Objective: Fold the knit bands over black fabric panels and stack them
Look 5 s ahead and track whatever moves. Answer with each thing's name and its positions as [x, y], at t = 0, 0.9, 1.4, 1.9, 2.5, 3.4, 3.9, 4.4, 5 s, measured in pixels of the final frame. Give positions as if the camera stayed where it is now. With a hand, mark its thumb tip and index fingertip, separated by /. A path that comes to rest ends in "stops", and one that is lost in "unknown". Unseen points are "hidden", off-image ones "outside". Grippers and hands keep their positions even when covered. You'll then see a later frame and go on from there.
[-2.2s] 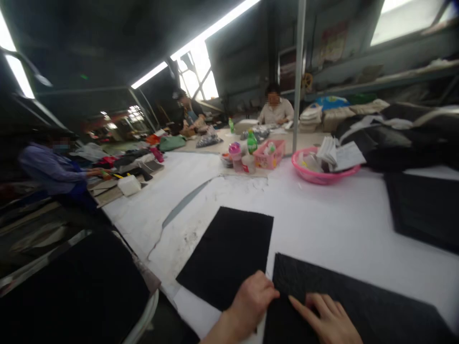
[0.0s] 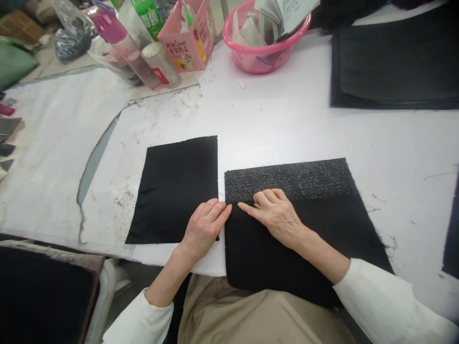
black fabric panel: [301, 248] [302, 250] [302, 250] [301, 249] [302, 250] [305, 252] [307, 252] [311, 253] [316, 254]
left hand: [225, 216]/[233, 208] [233, 217]/[241, 206] [239, 217]/[247, 205] [240, 217]/[252, 204] [246, 215]/[260, 204] [257, 215]/[273, 203] [265, 214]/[282, 202] [276, 213]/[293, 202] [283, 213]/[302, 203]
right hand: [254, 210]/[241, 204] [263, 208]/[252, 204] [264, 208]/[255, 203] [271, 207]/[262, 204] [283, 207]/[272, 203] [302, 206]/[290, 202] [306, 206]/[293, 202] [318, 206]/[305, 202] [328, 204]/[314, 201]

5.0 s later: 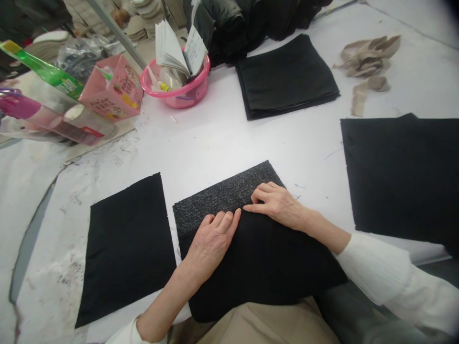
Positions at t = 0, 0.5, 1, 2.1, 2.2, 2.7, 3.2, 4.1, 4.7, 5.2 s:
left hand: [224, 228]/[240, 212] [226, 228]/[241, 213] [232, 224]/[248, 209] [251, 216]/[264, 201] [253, 215]/[266, 201] [260, 212]/[275, 198] [268, 208]/[281, 194] [270, 206]/[284, 191] [260, 215]/[265, 200] [191, 261]/[194, 243]
right hand: [254, 208]/[246, 208] [255, 208]/[247, 209] [263, 204]/[256, 204] [281, 195]/[273, 196] [283, 195]/[274, 195] [290, 193]/[280, 193] [294, 192]/[285, 192] [296, 192]/[287, 190] [296, 199]/[280, 188] [298, 198]/[284, 188]

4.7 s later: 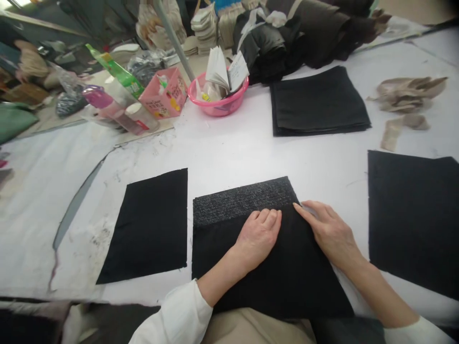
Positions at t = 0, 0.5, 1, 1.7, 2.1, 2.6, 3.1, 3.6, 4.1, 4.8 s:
black fabric panel: [262, 266] [260, 266] [257, 273] [255, 290] [245, 275] [247, 258] [234, 278] [134, 242] [138, 231] [149, 227]
left hand: [273, 226]/[281, 212] [202, 252]/[208, 236] [201, 254]/[211, 241] [226, 237]/[229, 234] [161, 259]/[170, 257] [269, 257]/[257, 252] [141, 313]/[174, 298] [49, 203]/[72, 204] [84, 200]/[100, 198] [98, 198]/[111, 198]
right hand: [311, 219]/[297, 204] [314, 218]/[300, 205] [276, 219]/[276, 215] [278, 245]/[280, 242] [290, 247]/[287, 244] [278, 240]/[280, 241] [283, 231]/[289, 232] [277, 225]/[289, 226] stops

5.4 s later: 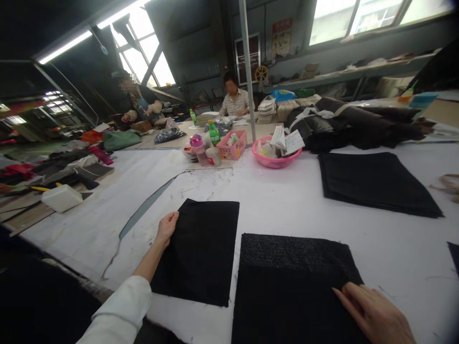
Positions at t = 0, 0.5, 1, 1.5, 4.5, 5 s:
black fabric panel: [297, 309] [297, 309] [297, 309] [297, 309] [297, 309] outside
left hand: [181, 213]/[182, 214] [176, 229]/[172, 236] [171, 245]/[164, 252] [171, 244]/[163, 252] outside outside
right hand: [339, 297]/[355, 309] [339, 297]/[353, 307] [338, 298]/[353, 308] [339, 296]/[353, 306] [285, 316]/[280, 298] [275, 287]/[276, 287]

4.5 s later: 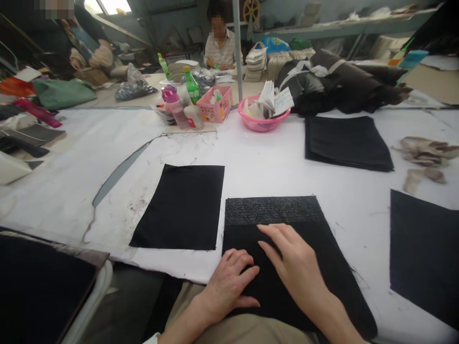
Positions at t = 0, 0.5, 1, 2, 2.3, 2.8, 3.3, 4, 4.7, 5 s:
black fabric panel: [287, 272] [285, 269] [284, 261] [288, 263] [288, 264] [286, 265] [289, 265] [282, 251] [278, 246] [278, 244]
left hand: [262, 307]/[260, 269] [254, 299]/[259, 271] [247, 232]/[256, 222] [233, 232]/[224, 229] [245, 234]/[246, 222] [246, 232]/[242, 235] [245, 231]/[242, 233] [233, 225]/[236, 225] [228, 228]/[234, 225] [227, 228]/[233, 224]
right hand: [264, 246]/[261, 235] [256, 230]/[258, 229] [257, 230]/[257, 234] [258, 232]/[260, 233] [258, 232]/[259, 232] [282, 229]/[284, 218] [302, 217]/[303, 209] [250, 226]/[245, 221] [251, 226]/[241, 222] [250, 227]/[240, 222]

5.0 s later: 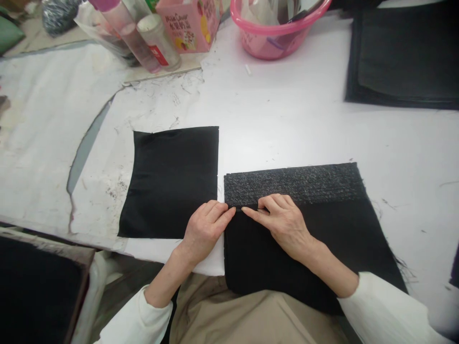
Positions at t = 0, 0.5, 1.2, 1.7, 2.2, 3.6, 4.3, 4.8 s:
left hand: [227, 217]/[235, 211] [227, 217]/[235, 212] [228, 218]/[235, 211] [222, 220]/[227, 212] [225, 222]/[232, 209] [243, 224]/[258, 211] [254, 221]/[269, 209] [262, 220]/[278, 208]
right hand: [258, 215]/[244, 209] [258, 214]/[245, 208] [257, 215]/[243, 209] [257, 215]/[243, 209] [257, 215]/[244, 209] [285, 213]/[272, 208] [298, 211]/[285, 208] [305, 213]/[292, 208]

